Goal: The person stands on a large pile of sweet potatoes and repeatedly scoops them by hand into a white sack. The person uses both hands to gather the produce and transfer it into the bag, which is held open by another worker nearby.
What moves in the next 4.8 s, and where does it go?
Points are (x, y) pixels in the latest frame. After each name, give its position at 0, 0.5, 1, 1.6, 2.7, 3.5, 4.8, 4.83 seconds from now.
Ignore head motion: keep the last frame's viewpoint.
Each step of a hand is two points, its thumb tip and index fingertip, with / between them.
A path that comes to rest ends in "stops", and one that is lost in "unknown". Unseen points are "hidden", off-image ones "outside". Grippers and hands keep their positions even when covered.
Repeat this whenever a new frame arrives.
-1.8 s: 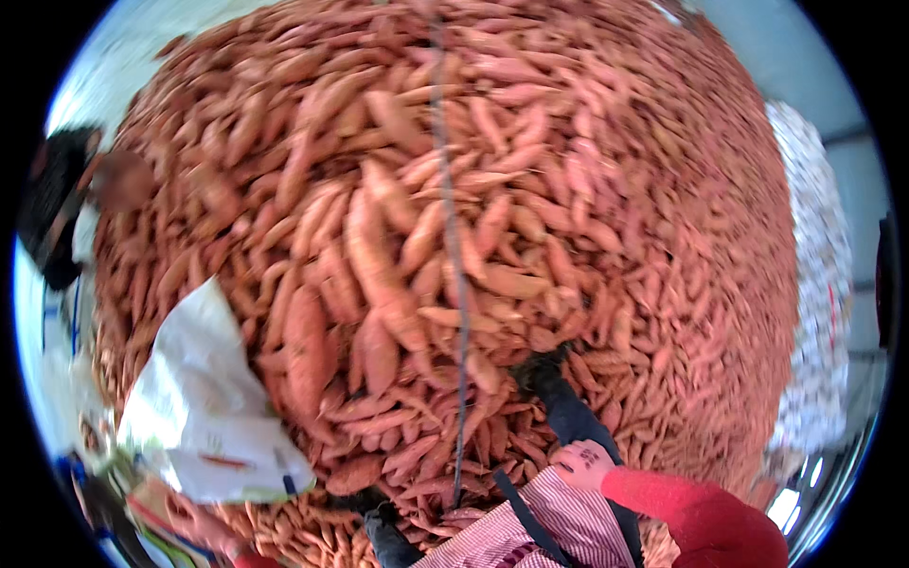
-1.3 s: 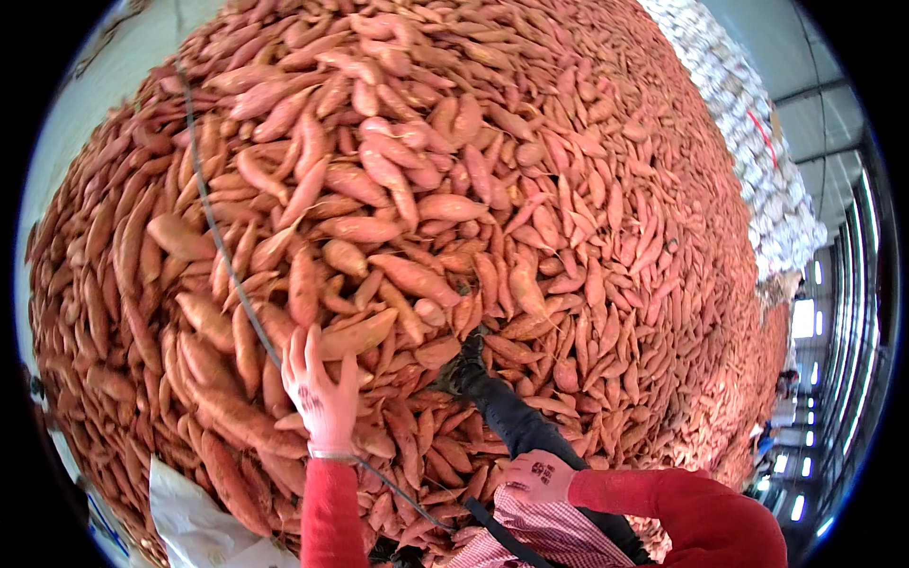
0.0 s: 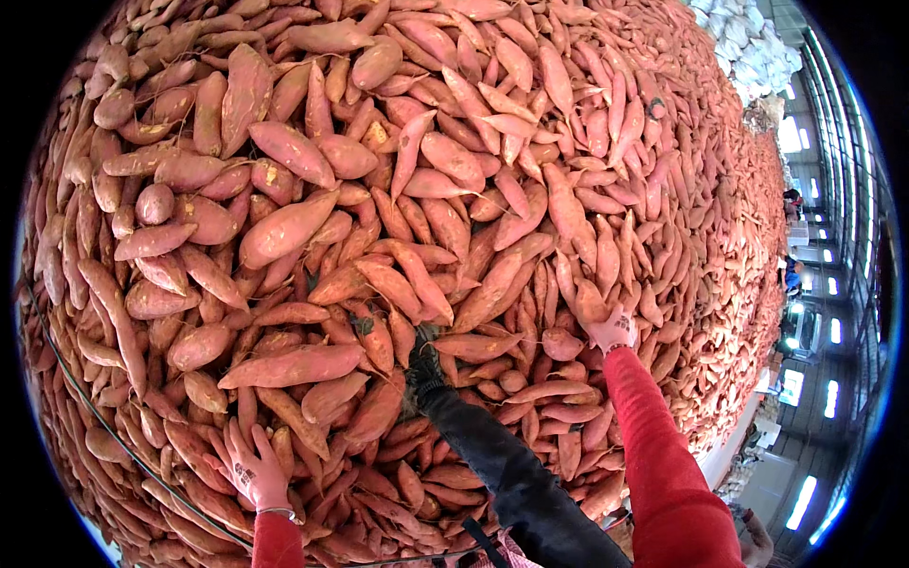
plump tan sweet potato: (591, 302) (575, 323) stops
large tapered orange sweet potato: (446, 227) (446, 227) (411, 245) (299, 302) stops
left hand: (255, 430)/(232, 425) (258, 433)/(234, 426) (255, 432)/(231, 426) (257, 430)/(234, 424) (258, 429)/(234, 422) (259, 431)/(235, 424) outside/(327, 549) outside/(337, 559)
right hand: (588, 319)/(619, 304) (432, 252)/(477, 232) (375, 315)/(390, 298) (402, 313)/(424, 245) (518, 382)/(514, 345) (454, 306)/(453, 295) (494, 549)/(462, 512) (489, 563)/(461, 529)

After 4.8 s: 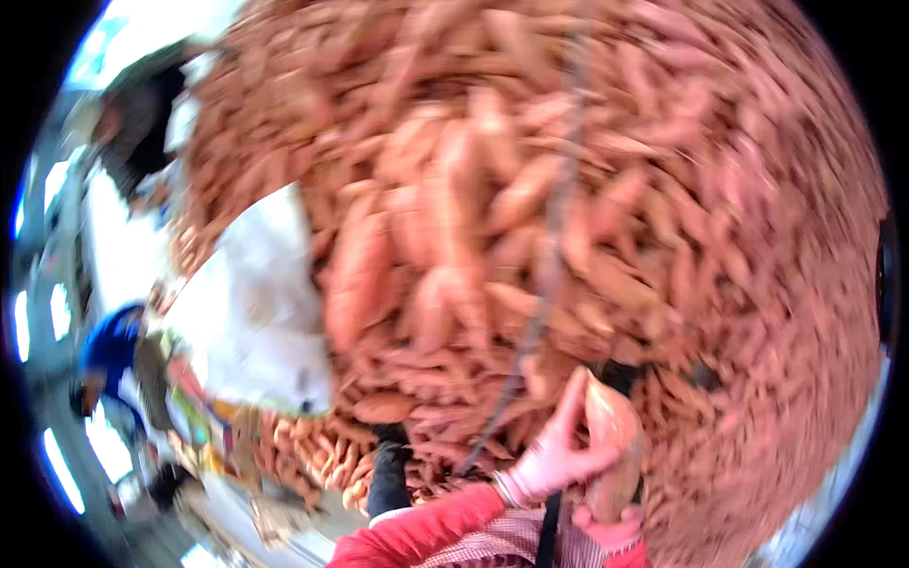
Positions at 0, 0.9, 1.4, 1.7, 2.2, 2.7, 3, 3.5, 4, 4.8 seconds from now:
very large orange sweet potato: (611, 443) (368, 470) (281, 432) (240, 347) (247, 348) hidden hidden hidden hidden hidden
long pointed red sweet potato: (659, 276) (659, 276) (659, 276) (659, 276) (659, 276) (659, 276) (659, 276) (659, 276) (659, 263) (653, 208)
left hand: (612, 446)/(583, 373) (333, 454)/(356, 437) (260, 431)/(282, 406) (232, 341)/(227, 342) (239, 361)/(229, 356) (416, 361)/(394, 310) (533, 317)/(532, 260) (605, 266)/(606, 217) (586, 257)/(591, 221) (585, 256)/(578, 218)
right hand: (629, 484)/(599, 451) (390, 486)/(393, 449) (442, 353)/(452, 306) (450, 347)/(443, 302) (447, 344)/(443, 312) (406, 342)/(411, 332) (406, 340)/(410, 328) (523, 405)/(529, 383) (646, 288)/(672, 279) (678, 276)/(690, 264)

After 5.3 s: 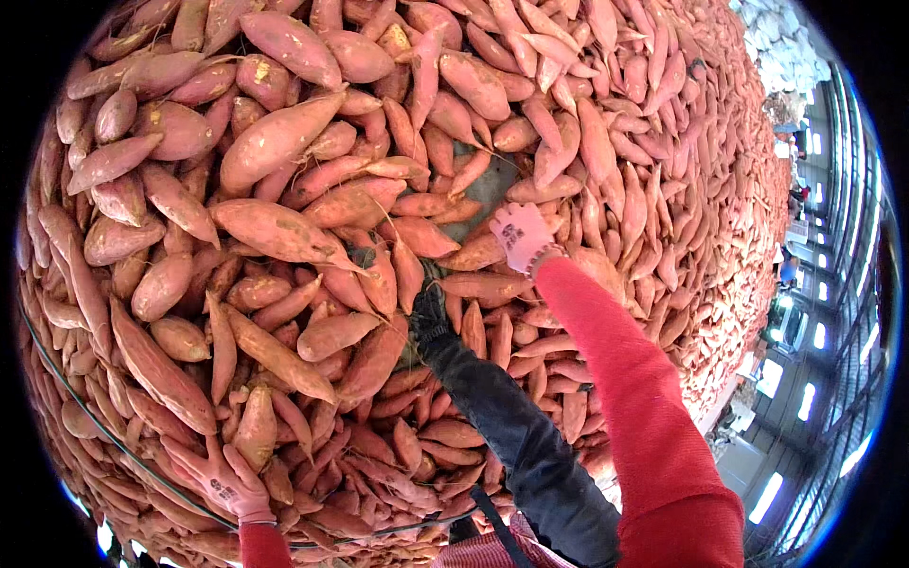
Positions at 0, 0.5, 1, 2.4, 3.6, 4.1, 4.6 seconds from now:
slender orange sweet potato: (484, 250) (655, 290) (636, 257) stops
pair of small thin sweet potatoes: hidden hidden hidden hidden (428, 228) (424, 230) (484, 243)
right hand: (515, 253)/(508, 229) (661, 305)/(671, 275) (477, 305)/(481, 270) (400, 290)/(411, 237) (511, 267)/(520, 213) (449, 258)/(442, 196) (516, 281)/(521, 222)

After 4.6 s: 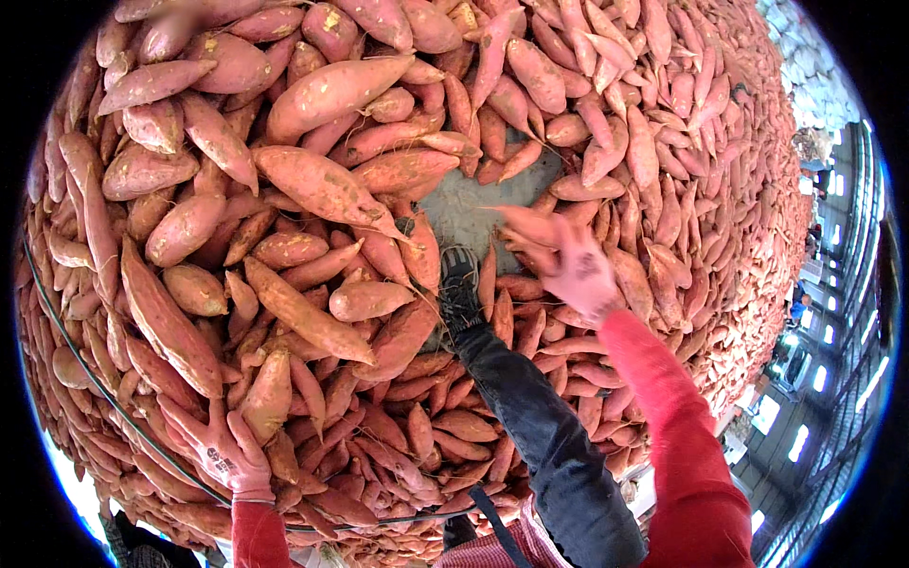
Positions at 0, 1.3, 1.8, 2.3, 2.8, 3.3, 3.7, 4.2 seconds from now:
curved plump sweet potato: (369, 300) (384, 256) (477, 218) (461, 176) (132, 252) stops
broad reddish sweet potato: (399, 339) (399, 339) (399, 339) (399, 339) (399, 339) (399, 339) (393, 339) (183, 243)
right hand: (552, 276)/(565, 217) (401, 282)/(417, 222) (462, 279)/(466, 240) (398, 302)/(430, 207) (133, 333)/(138, 227) (415, 363)/(401, 281) (409, 348)/(402, 304) (164, 267)/(178, 222)

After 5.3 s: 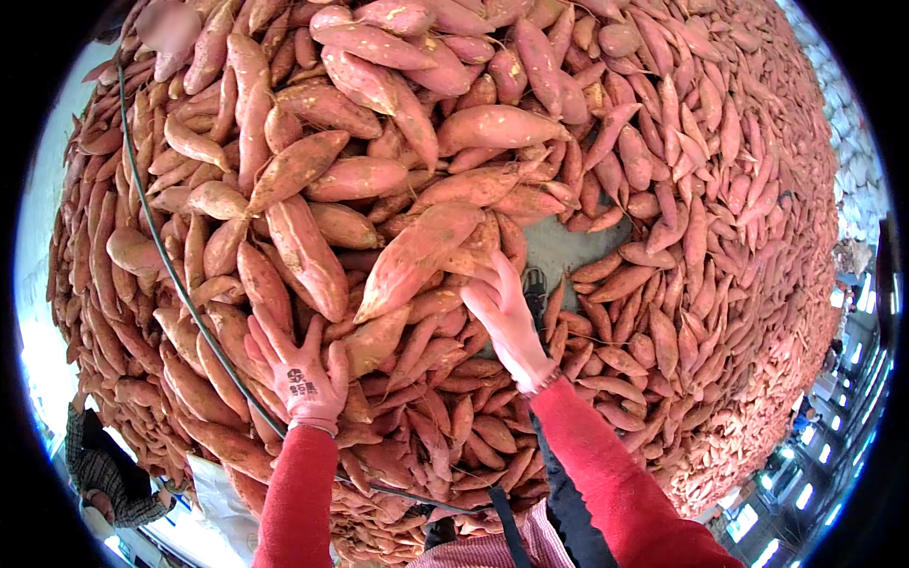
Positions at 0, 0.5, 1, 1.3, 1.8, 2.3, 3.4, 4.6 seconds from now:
broad reddish sweet potato: (419, 258) (405, 234) (343, 223) (251, 239) (199, 257) (199, 257) (199, 257) hidden
large scuffed pink sweet potato: hidden outside outside outside outside outside (419, 309) (244, 560)
left hand: (337, 346)/(314, 319) (344, 350)/(320, 317) (353, 344)/(325, 320) (357, 345)/(327, 317) (345, 348)/(323, 320) (346, 362)/(322, 333) (353, 354)/(326, 319) (241, 555)/(252, 542)
right hand: (466, 293)/(494, 257) (383, 215)/(451, 201) (315, 269)/(370, 175) (252, 274)/(269, 197) (495, 263)/(506, 231) (480, 18)/(540, 13) (575, 360)/(513, 289) (309, 550)/(303, 525)

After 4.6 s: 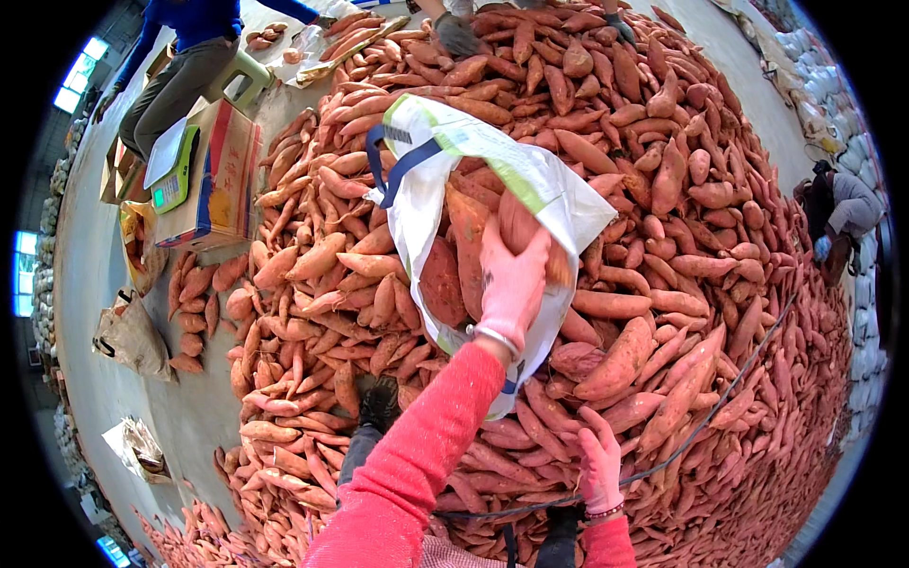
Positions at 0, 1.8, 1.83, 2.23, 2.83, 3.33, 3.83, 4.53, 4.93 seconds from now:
large scuffed pink sweet potato: (533, 234) (544, 216) stops
long thick orange-red sweet potato: (616, 361) (621, 352) (621, 353) (621, 355) (635, 359) (667, 360) (657, 364) (614, 338) (610, 331)
left hand: (541, 233)/(493, 223) (399, 489)/(400, 472) (397, 489)/(399, 473) unknown
right hand: (588, 429)/(587, 409) (596, 356)/(619, 337) (596, 357)/(623, 337) (610, 360)/(644, 357) (605, 388)/(644, 370) (690, 378)/(660, 365) (673, 398)/(646, 382) (579, 394)/(595, 365) (594, 389)/(597, 367)

